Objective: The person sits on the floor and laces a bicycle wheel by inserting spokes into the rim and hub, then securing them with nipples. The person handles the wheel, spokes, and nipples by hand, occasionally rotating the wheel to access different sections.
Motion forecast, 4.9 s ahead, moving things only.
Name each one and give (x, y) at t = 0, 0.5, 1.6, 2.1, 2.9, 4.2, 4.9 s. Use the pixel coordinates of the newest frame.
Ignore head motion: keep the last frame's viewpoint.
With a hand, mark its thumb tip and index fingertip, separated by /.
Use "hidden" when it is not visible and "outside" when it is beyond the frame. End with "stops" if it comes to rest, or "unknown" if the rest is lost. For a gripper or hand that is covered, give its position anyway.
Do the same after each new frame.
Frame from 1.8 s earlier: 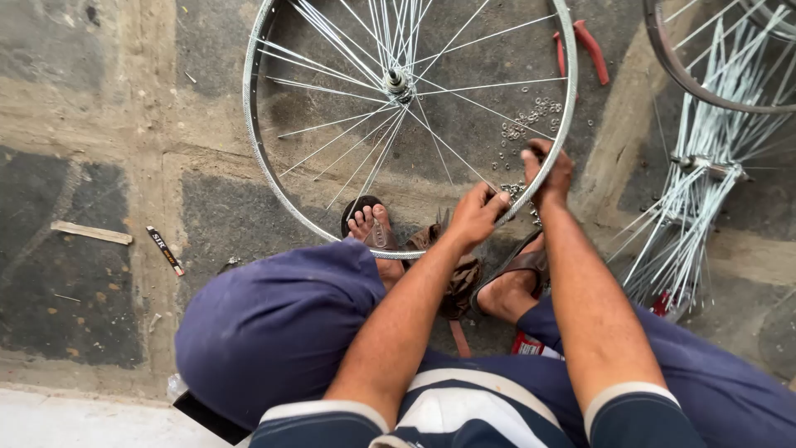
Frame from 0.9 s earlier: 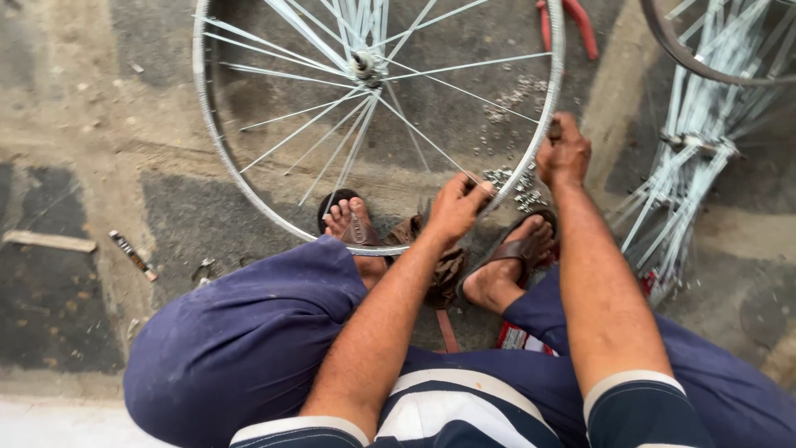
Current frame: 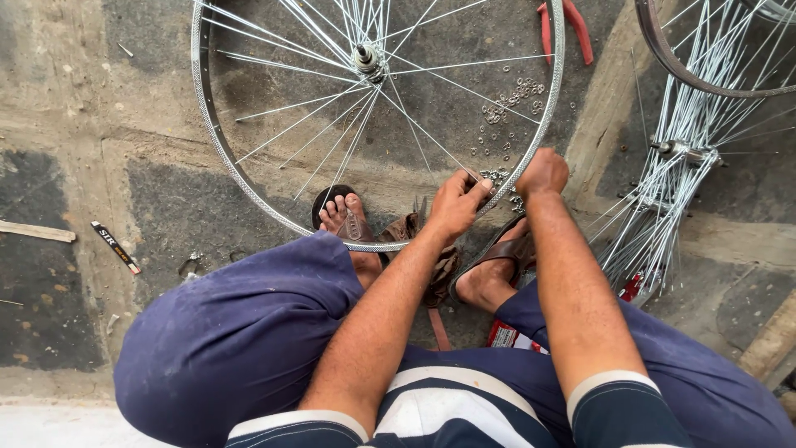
silver bicycle wheel with spokes: (371, 63) (376, 60) (382, 59) (383, 57) (384, 67) (384, 67) (390, 63)
small metal spoke nipple: hidden (537, 169) (531, 189) (530, 189) hidden hidden hidden
left hand: (486, 184)/(480, 191) (490, 175)/(486, 184) (513, 162)/(512, 172) (514, 161)/(516, 169) (518, 174)/(505, 179) (514, 176)/(500, 180) (518, 176)/(511, 172)
right hand: (534, 161)/(527, 170) (551, 169)/(549, 163) (527, 187)/(545, 177) (524, 189)/(537, 182) (527, 191)/(532, 177) (556, 105)/(557, 102) (537, 158)/(544, 159)

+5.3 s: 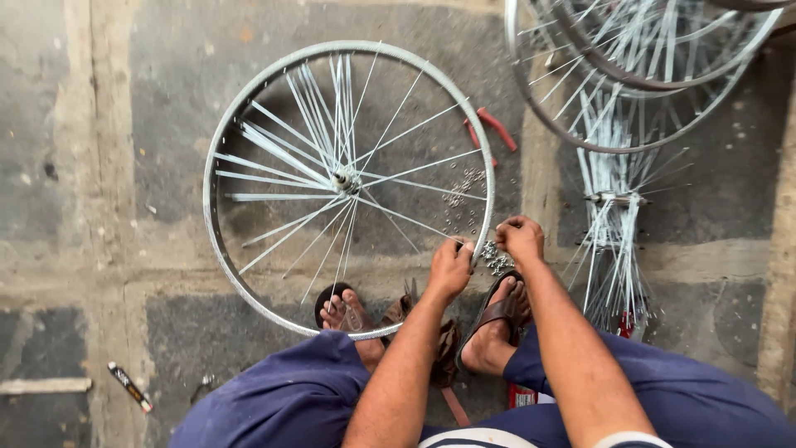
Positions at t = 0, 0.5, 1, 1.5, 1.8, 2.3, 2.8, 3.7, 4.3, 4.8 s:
silver bicycle wheel with spokes: (347, 183) (357, 158) (357, 158) (359, 167) (359, 168) (358, 164) (357, 163) (356, 151) (355, 150) (357, 145)
small metal spoke nipple: hidden (507, 228) (488, 220) (497, 237) (504, 248) (502, 248) (506, 243) hidden hidden hidden
left hand: (471, 246)/(469, 247) (477, 220)/(475, 221) (477, 217)/(464, 226) (473, 237)/(473, 236) (480, 232)/(479, 234) (489, 226)/(484, 235) (488, 226)/(485, 234) (478, 220)/(464, 209) (475, 219)/(461, 210) (472, 215)/(465, 204)
right hand: (502, 226)/(500, 227) (511, 230)/(512, 221) (495, 217)/(498, 212) (521, 189)/(527, 182) (511, 245)/(512, 234) (501, 250)/(513, 242) (503, 244)/(515, 242) (483, 233)/(484, 221) (479, 233)/(480, 222) (470, 232)/(477, 213)

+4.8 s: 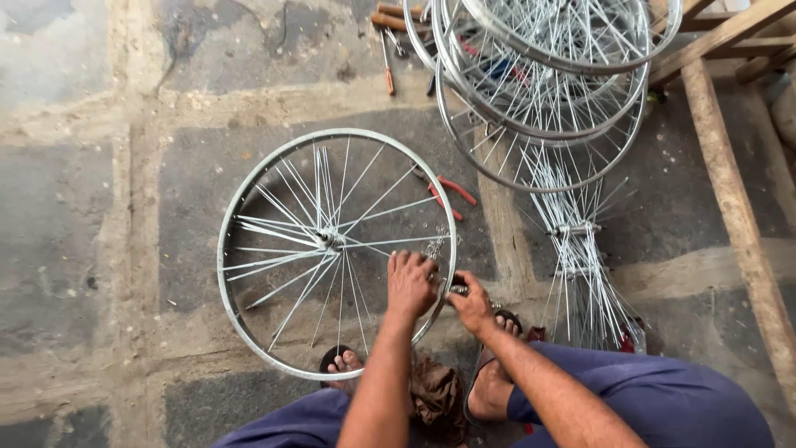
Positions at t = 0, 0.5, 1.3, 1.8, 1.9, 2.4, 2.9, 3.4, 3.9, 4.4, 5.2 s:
silver bicycle wheel with spokes: (332, 244) (327, 243) (329, 248) (323, 250) (326, 252) (358, 275) (353, 275) (342, 276) stops
left hand: (438, 279)/(431, 270) (442, 280)/(439, 277) (445, 268)/(442, 274) (441, 270)/(439, 255) (444, 267)/(442, 243) (288, 247)/(290, 240) (475, 301)/(470, 286) (456, 285)/(458, 274) (371, 301)/(362, 299) (378, 276)/(368, 274) (382, 281)/(378, 283)
right hand: (447, 296)/(451, 278) (445, 294)/(456, 267) (450, 290)/(458, 264) (447, 284)/(456, 258) (449, 283)/(456, 255) (478, 314)/(476, 298) (481, 310)/(490, 285) (467, 309)/(476, 284) (456, 303)/(471, 278) (450, 301)/(464, 272) (452, 300)/(462, 270)

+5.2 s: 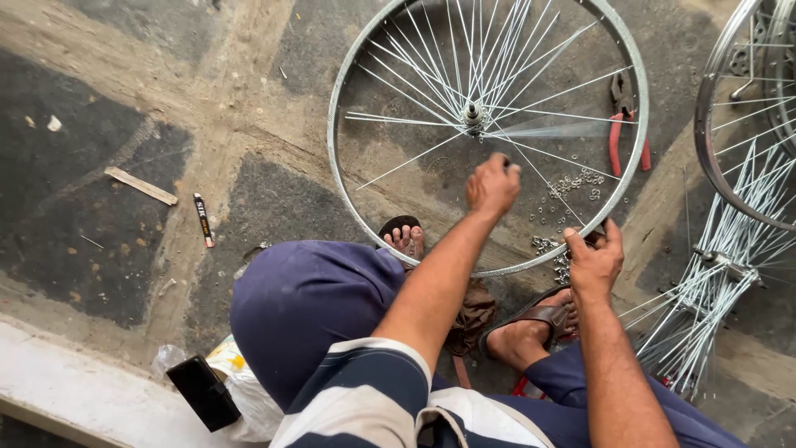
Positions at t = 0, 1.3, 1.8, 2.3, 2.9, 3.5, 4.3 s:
silver bicycle wheel with spokes: (476, 119) (478, 125) (483, 130) (485, 126) (496, 138) (490, 107) (466, 150)
left hand: (514, 162)/(505, 161) (446, 119)/(454, 124) (444, 141)/(437, 141) (447, 130)/(451, 133) (484, 207)/(490, 193) (507, 211)/(495, 183) (521, 261)/(512, 266)
right hand: (569, 233)/(601, 214) (505, 275)/(504, 255) (510, 275)/(511, 252) (509, 280)/(511, 252) (511, 279)/(510, 251) (531, 258)/(550, 242) (592, 257)/(596, 251)

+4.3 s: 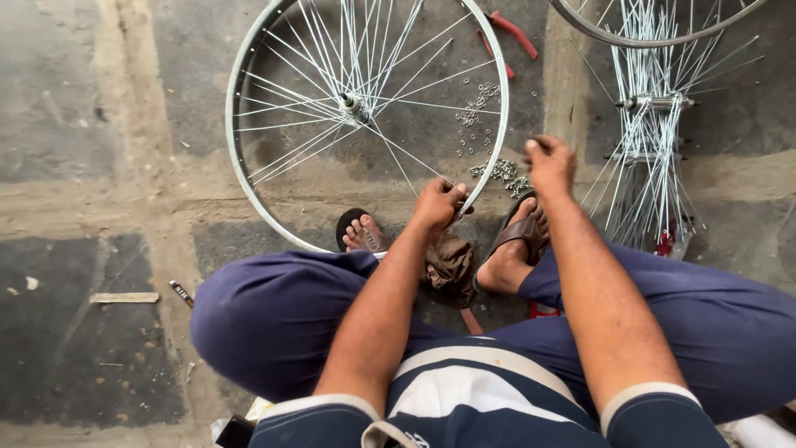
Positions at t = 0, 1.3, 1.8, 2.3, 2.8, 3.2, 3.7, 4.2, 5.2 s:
left hand: (463, 185)/(459, 193) (467, 189)/(462, 201) (469, 189)/(464, 199) (465, 189)/(461, 199) (464, 181)/(466, 189) (488, 164)/(491, 164) (492, 154)/(494, 158) (492, 154)/(498, 160) (496, 172)/(499, 173)
right hand: (528, 145)/(532, 137) (486, 114)/(479, 112) (507, 138)/(507, 132) (524, 167)/(517, 168) (512, 158)/(513, 156) (524, 173)/(521, 163) (502, 173)/(512, 160) (498, 171)/(507, 162) (508, 182)/(507, 173)

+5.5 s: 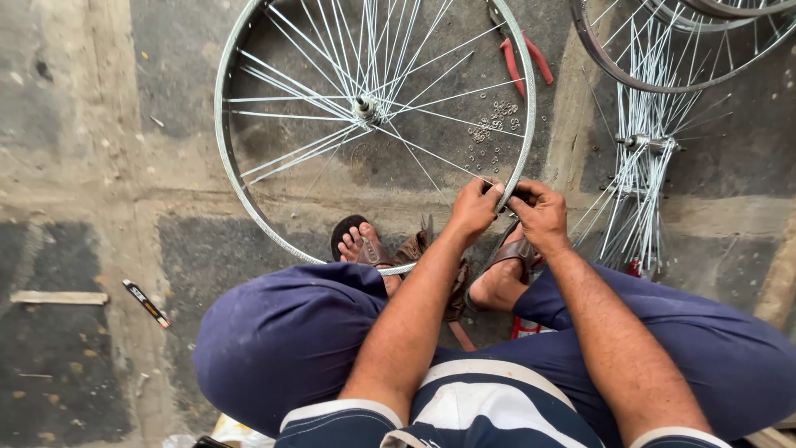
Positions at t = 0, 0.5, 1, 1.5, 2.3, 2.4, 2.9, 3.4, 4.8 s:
silver bicycle wheel with spokes: (368, 111) (375, 114) (374, 112) (361, 112) (350, 116) (352, 114) (356, 110) (360, 109) (369, 109)
left hand: (503, 184)/(501, 188) (500, 185)/(490, 196) (503, 182)/(496, 189) (493, 188)/(491, 192) (482, 188)/(478, 187) (485, 186)/(480, 186) (487, 183)/(483, 186) (492, 179)/(482, 185) (502, 181)/(498, 184)
right hand: (511, 199)/(512, 186) (515, 199)/(516, 188) (514, 197)/(516, 184) (504, 144)/(508, 137) (494, 131)/(494, 129) (500, 147)/(499, 142) (524, 180)/(522, 173) (512, 186)/(516, 185) (522, 194)/(525, 184)

